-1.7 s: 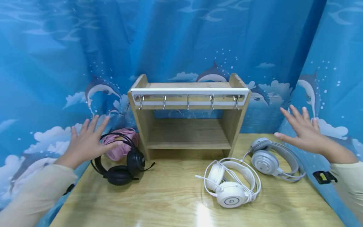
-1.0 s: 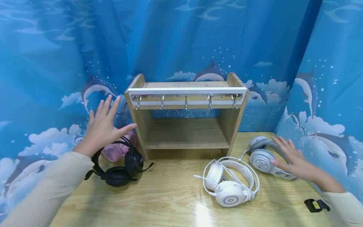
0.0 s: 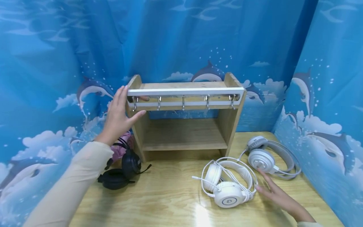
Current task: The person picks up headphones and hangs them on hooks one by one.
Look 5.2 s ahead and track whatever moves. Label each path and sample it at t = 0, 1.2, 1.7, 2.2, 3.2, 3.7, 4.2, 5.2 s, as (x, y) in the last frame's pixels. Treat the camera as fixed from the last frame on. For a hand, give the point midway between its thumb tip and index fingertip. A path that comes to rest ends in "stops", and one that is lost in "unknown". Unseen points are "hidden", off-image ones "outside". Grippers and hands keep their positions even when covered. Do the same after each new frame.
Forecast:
white headphones: (229, 183) (229, 183) (227, 183) (227, 183) (223, 182) (221, 180) (221, 177) (233, 150)
right hand: (258, 176) (252, 179) (250, 181) (250, 180) (247, 170) (244, 162) (239, 156) (252, 122)

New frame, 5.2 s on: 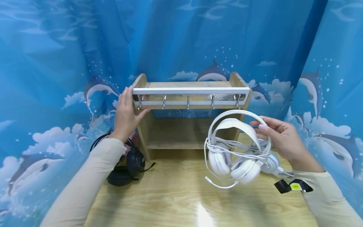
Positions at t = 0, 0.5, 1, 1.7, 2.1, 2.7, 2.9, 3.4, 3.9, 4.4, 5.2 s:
white headphones: (238, 150) (238, 138) (237, 140) (235, 137) stops
right hand: (257, 122) (259, 114) (256, 117) (256, 118) (261, 121) (263, 128) (265, 129) (288, 139) (304, 157) (308, 173) unknown

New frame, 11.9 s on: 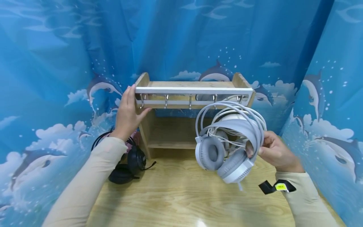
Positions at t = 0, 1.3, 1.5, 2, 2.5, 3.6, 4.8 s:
gray headphones: (229, 143) (218, 142) stops
right hand: (253, 148) (238, 143) (236, 142) (239, 142) (240, 141) (245, 139) (246, 90)

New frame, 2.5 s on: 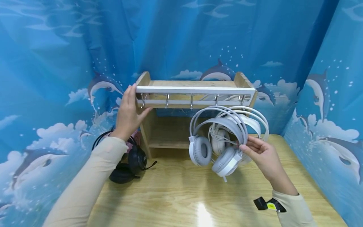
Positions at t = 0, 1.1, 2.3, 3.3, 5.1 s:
right hand: (242, 141) (246, 140) (248, 90) (243, 91) (244, 92)

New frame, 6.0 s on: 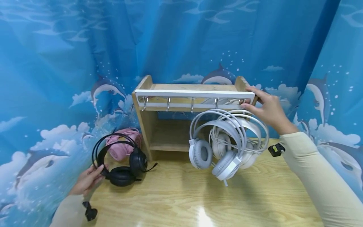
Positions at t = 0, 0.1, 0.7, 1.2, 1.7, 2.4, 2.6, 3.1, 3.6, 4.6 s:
black headphones: (120, 161) (120, 161) (123, 158) (125, 159) (131, 165) (146, 159) (151, 156) (159, 148) (165, 142) (165, 140)
left hand: (101, 163) (102, 162) (103, 159) (104, 159) (106, 159) (124, 150) (129, 146) (137, 138) (143, 132) (144, 127)

